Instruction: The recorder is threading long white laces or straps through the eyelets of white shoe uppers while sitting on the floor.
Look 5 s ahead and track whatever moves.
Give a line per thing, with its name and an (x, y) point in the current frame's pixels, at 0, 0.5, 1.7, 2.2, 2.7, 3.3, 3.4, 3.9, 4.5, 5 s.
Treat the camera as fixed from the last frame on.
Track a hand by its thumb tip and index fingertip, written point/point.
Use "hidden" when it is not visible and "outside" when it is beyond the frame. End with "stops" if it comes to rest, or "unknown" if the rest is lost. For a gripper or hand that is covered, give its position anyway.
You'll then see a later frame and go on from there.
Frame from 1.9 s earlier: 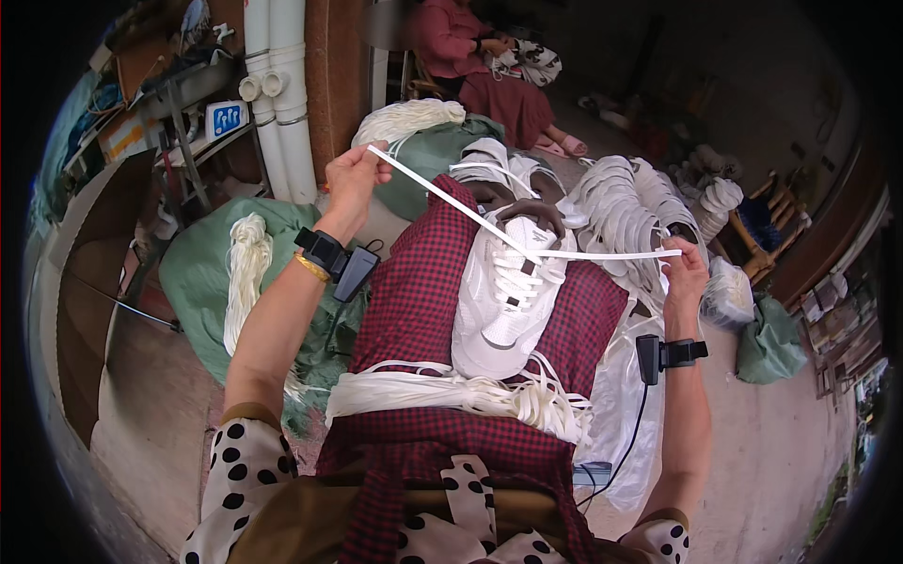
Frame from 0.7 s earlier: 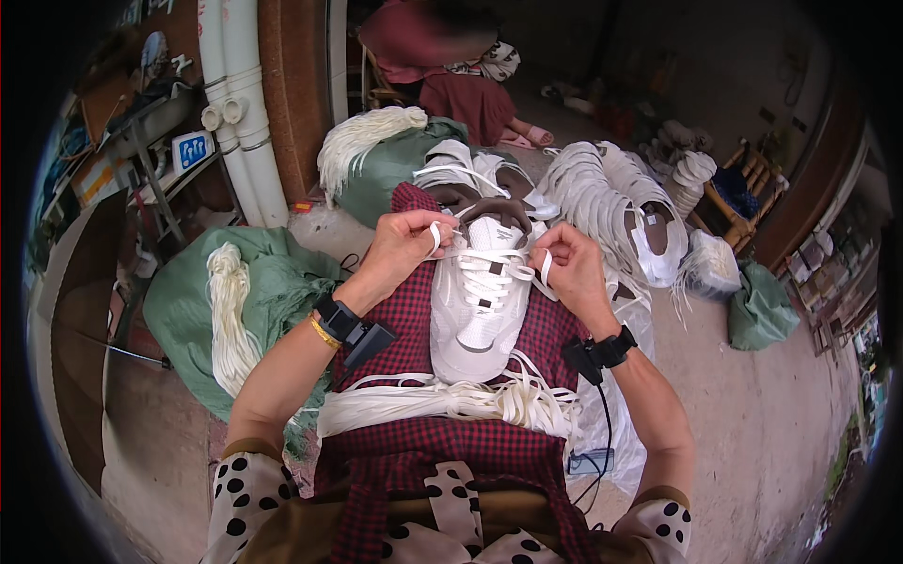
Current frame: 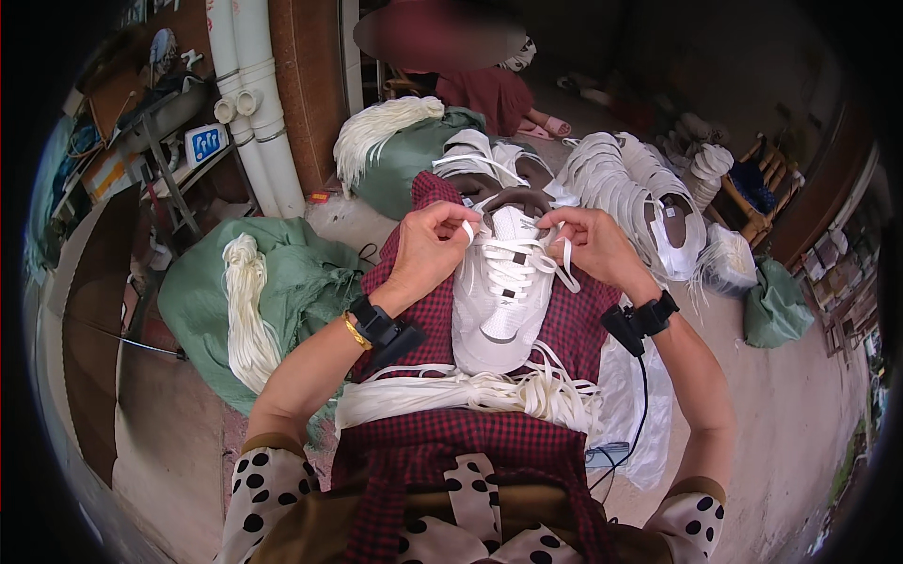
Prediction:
white shoe upper: (504, 286) (505, 287) (506, 286) (504, 292) (505, 288) (503, 283) (503, 283) (503, 283) (503, 287) (592, 184)
white shoelace: (509, 259) (511, 261) (514, 252) (518, 268) (513, 263) (512, 253) (512, 253) (512, 253) (510, 258) (624, 172)
left hand: (469, 227)/(476, 220) (477, 231)/(483, 223) (463, 229)/(479, 218) (529, 237)/(534, 230) (496, 209)/(492, 206) (378, 278)/(389, 288) (381, 336)/(394, 334) (390, 332)/(401, 345) (387, 314)/(392, 313) (438, 207)/(436, 209)
right hand: (550, 252)/(544, 234) (551, 250)/(539, 229) (601, 216)/(598, 204) (546, 257)/(549, 237) (549, 254)/(548, 235) (585, 250)/(586, 236) (584, 258)/(588, 245) (571, 258)/(575, 250) (538, 227)/(541, 208) (621, 156)/(600, 159)

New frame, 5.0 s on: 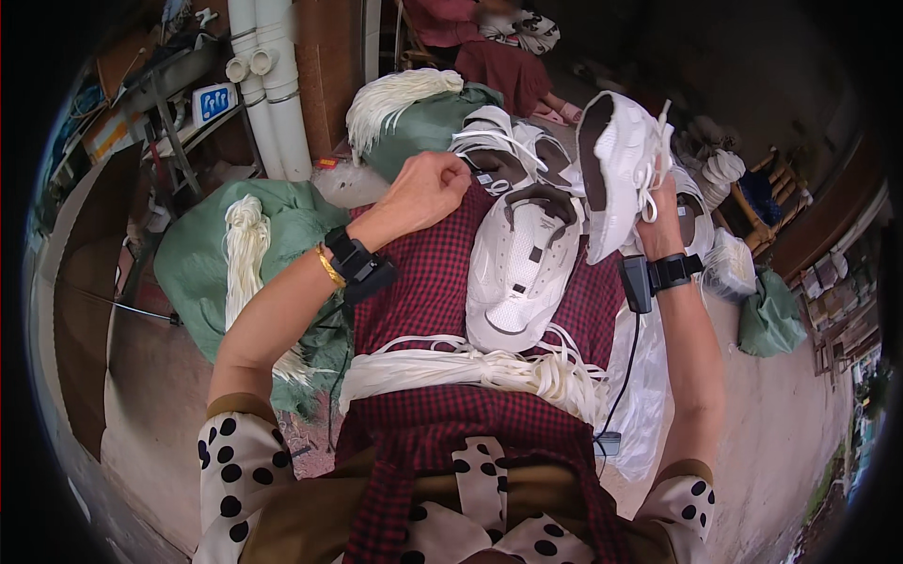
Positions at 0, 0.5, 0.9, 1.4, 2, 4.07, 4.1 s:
white shoe upper: (621, 173) (652, 275) (606, 227) (552, 294) hidden hidden hidden
white shoelace: (653, 166) (697, 252) (634, 222) hidden hidden hidden hidden
white shoe upper: (522, 268) (523, 248) (307, 69) (501, 221) (521, 254) (540, 293) (540, 293)
white shoelace: hidden hidden hidden hidden hidden (666, 318) (644, 339)
left hand: (463, 179)/(459, 182) (524, 157)/(500, 167) (274, 89)/(294, 85) (462, 128)/(451, 152) (519, 158)/(501, 156) (596, 228)/(595, 252) (596, 270)/(589, 280)
right hand: (650, 150)/(627, 150) (683, 226)/(666, 226) (657, 180)/(635, 190) (542, 202)/(540, 190) (584, 275)/(582, 270) (750, 335)/(755, 339) (735, 316)/(742, 313)

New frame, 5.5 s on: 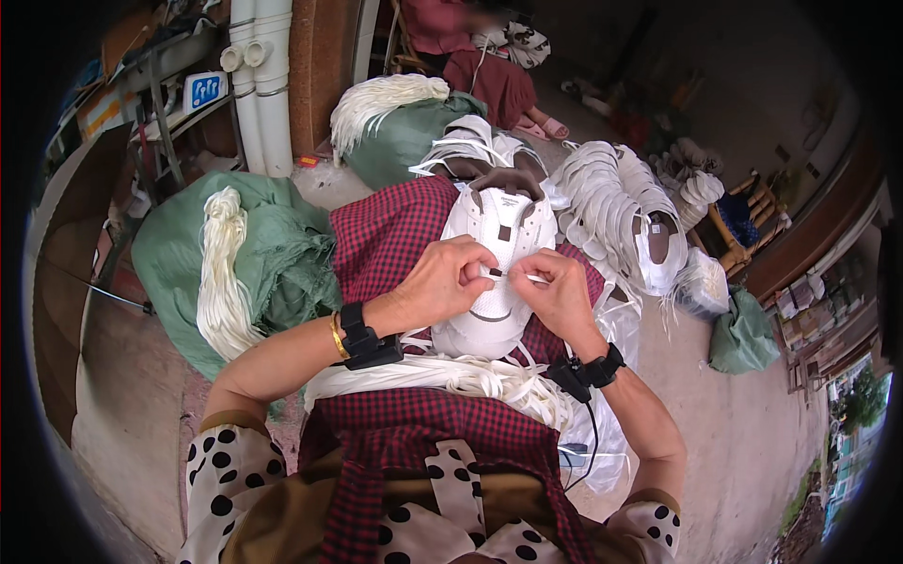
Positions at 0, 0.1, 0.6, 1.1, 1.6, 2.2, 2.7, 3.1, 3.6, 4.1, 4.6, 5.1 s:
white shoelace: (528, 279) (525, 282) (515, 274) (488, 273) (492, 273) (373, 259) (495, 273) (491, 269) (494, 273) (500, 274) (503, 274) (494, 273)
left hand: (486, 285)/(489, 269) (486, 285)/(490, 268) (485, 285)/(488, 265) (481, 282)/(484, 267) (475, 274)/(473, 268) (113, 167)/(108, 158) (442, 275)/(458, 259) (408, 253)/(422, 245) (173, 233)/(176, 226) (100, 245)/(99, 230) (327, 150)/(340, 131) (465, 254)/(474, 247)
right hand: (517, 277)/(517, 274) (512, 278)/(512, 277) (501, 277)/(510, 272) (509, 270)/(513, 265) (504, 280)/(505, 270) (520, 285)/(518, 263) (527, 287)/(531, 276) (539, 293)/(540, 286) (675, 378)/(674, 378) (710, 422)/(709, 421) (663, 309)/(664, 298) (529, 274)/(530, 269)

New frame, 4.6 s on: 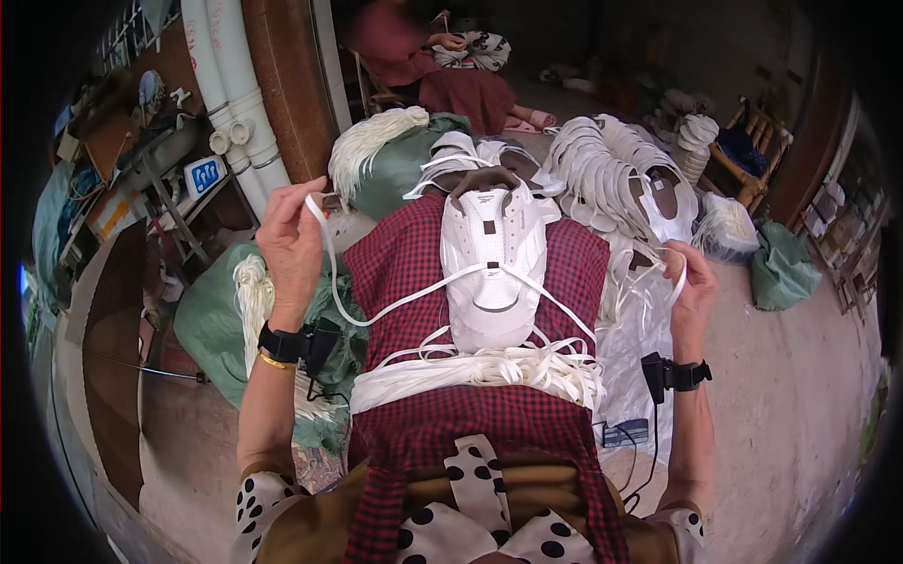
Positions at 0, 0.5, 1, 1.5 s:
left hand: (314, 201)/(320, 183) (462, 258)/(470, 250) (460, 260)/(463, 254) (455, 272)/(454, 267)
right hand: (670, 258)/(669, 246) (528, 260)/(528, 256) (519, 266)/(522, 260) (518, 266)/(523, 265)

